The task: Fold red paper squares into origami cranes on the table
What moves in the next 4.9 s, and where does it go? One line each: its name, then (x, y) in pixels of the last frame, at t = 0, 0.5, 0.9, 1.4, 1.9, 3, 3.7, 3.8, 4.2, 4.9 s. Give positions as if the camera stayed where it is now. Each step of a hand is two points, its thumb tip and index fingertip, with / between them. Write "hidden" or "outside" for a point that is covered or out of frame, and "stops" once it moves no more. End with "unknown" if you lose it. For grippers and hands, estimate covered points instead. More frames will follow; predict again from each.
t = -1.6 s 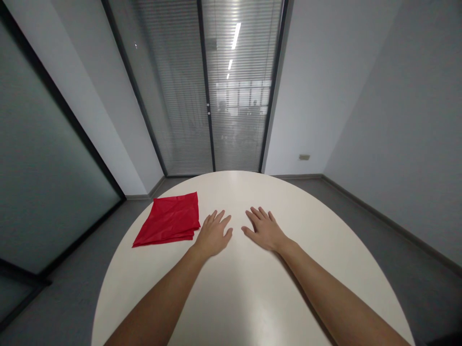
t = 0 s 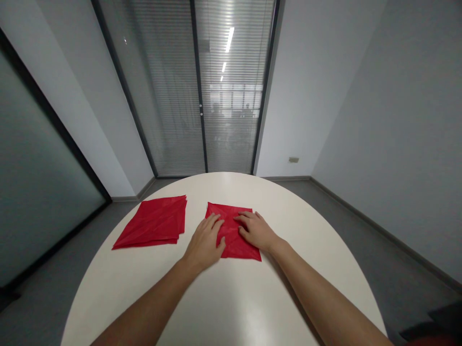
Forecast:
red paper square: (230, 232) (229, 240) (231, 239) (226, 232) (230, 230) (230, 220) (228, 216) stops
left hand: (222, 238)/(226, 223) (218, 228)/(223, 224) (224, 228)/(221, 215) (218, 222)/(217, 208) (222, 231)/(223, 217) (230, 243)/(230, 226) (229, 241)/(231, 227) (229, 241)/(232, 227) (223, 234)/(229, 232) (216, 233)/(222, 230)
right hand: (240, 228)/(234, 219) (225, 234)/(221, 219) (234, 223)/(235, 211) (222, 238)/(226, 218) (237, 222)/(243, 208) (239, 245)/(237, 220) (242, 237)/(238, 236) (242, 236)/(239, 238) (242, 237)/(239, 234) (253, 229)/(249, 230)

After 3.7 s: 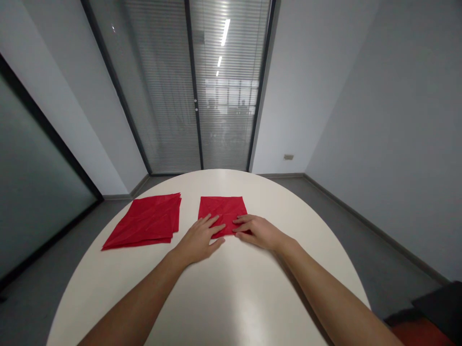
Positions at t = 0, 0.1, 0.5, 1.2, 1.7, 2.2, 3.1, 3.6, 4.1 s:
red paper square: (223, 214) (223, 215) (222, 213) (222, 212) (223, 215) (225, 216) (228, 213) (230, 205) (229, 224)
left hand: (224, 239)/(226, 225) (224, 239)/(227, 225) (218, 232)/(224, 230) (210, 231)/(217, 227) (211, 227)/(214, 227) (207, 234)/(213, 229) (215, 225)/(208, 206) (212, 213)/(208, 209) (213, 220)/(209, 222)
right hand: (237, 235)/(233, 234) (237, 233)/(234, 235) (237, 235)/(234, 232) (248, 226)/(244, 228) (250, 229)/(249, 229) (255, 232)/(250, 231) (251, 210)/(249, 213) (253, 205)/(251, 203) (249, 215)/(251, 209)

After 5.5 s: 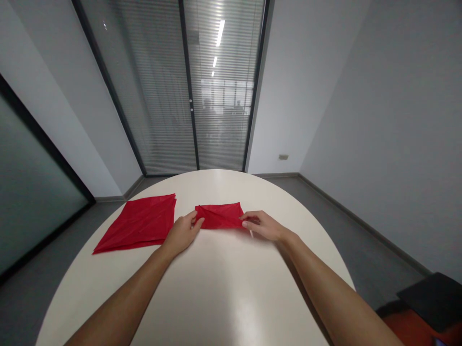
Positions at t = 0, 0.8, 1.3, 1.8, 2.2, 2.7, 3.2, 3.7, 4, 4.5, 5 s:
red paper square: (219, 216) (223, 220) (219, 221) (221, 220) (220, 222) (220, 222) (219, 220) (221, 217) (225, 205) (223, 217) (227, 227)
left hand: (206, 221)/(202, 224) (216, 229)/(220, 216) (215, 229)/(214, 216) (223, 235)/(223, 221) (220, 235)/(222, 220) (220, 235)/(221, 223) (217, 229)/(221, 228) (210, 219)/(214, 218) (212, 212)/(215, 212) (213, 213)/(212, 218) (217, 234)/(224, 221)
right hand: (242, 224)/(239, 225) (239, 215)/(242, 197) (222, 230)/(223, 215) (224, 231)/(229, 213) (225, 235)/(227, 217) (229, 238)/(226, 223) (233, 239)/(227, 228) (237, 221)/(236, 223) (233, 221)/(228, 215) (232, 211)/(232, 214) (236, 215)/(233, 210)

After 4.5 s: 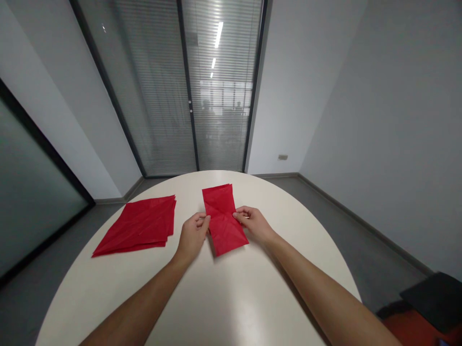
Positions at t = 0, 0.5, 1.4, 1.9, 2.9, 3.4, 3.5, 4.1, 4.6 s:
red paper square: (223, 219) (227, 229) (218, 220) (217, 219) (212, 218) (206, 216) (206, 217) (210, 219) (211, 220)
left hand: (213, 215)/(212, 221) (217, 236)/(225, 223) (216, 234)/(222, 227) (216, 231)/(218, 229) (211, 232)/(223, 226) (216, 233)/(223, 224) (217, 234)/(222, 222) (215, 243)/(223, 225) (216, 235)/(223, 227)
right hand: (233, 213)/(233, 216) (236, 217)/(233, 212) (231, 244)/(225, 223) (233, 234)/(227, 231) (235, 225)/(225, 223) (218, 244)/(217, 221) (217, 243)/(218, 219) (223, 234)/(224, 214) (224, 235)/(222, 218)

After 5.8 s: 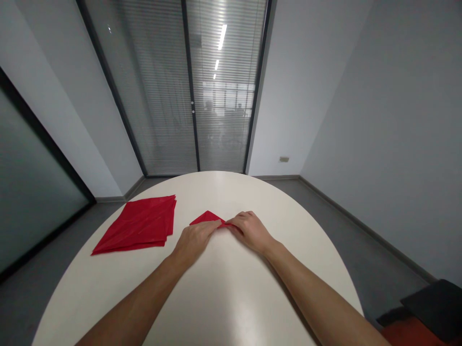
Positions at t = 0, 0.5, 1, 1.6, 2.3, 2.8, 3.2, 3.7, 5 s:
red paper square: (214, 220) (222, 218) (226, 232) (222, 232) (219, 221) stops
left hand: (214, 230)/(223, 225) (207, 221)/(207, 212) (209, 219)/(211, 216) (212, 237)/(223, 231) (214, 236)/(219, 230) (213, 233)/(216, 235) (214, 232)/(214, 238) (210, 231)/(221, 224) (208, 230)/(219, 225)
right hand: (230, 226)/(225, 225) (237, 217)/(233, 216) (240, 213)/(244, 204) (225, 237)/(217, 229) (227, 239)/(220, 228) (227, 237)/(223, 231) (231, 228)/(225, 218) (233, 224)/(224, 221) (228, 233)/(219, 229)

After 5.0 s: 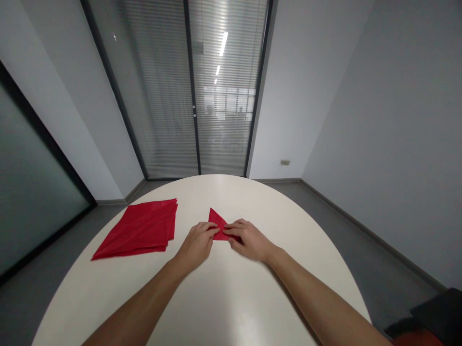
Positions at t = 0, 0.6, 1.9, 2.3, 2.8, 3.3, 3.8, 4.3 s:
red paper square: (219, 226) (219, 237) (222, 230) (223, 231) (218, 236) (221, 238) (223, 238) (226, 239)
left hand: (209, 236)/(221, 230) (223, 245)/(218, 241) (217, 237)/(222, 231) (207, 232)/(217, 223) (204, 226)/(209, 219) (205, 231)/(210, 224) (213, 233)/(220, 224) (223, 249)/(227, 230)
right hand: (231, 239)/(221, 234) (233, 238)/(221, 232) (235, 232)/(230, 231) (233, 234)/(227, 221) (233, 238)/(228, 212) (233, 239)/(220, 226) (228, 251)/(219, 232) (229, 246)/(223, 228)

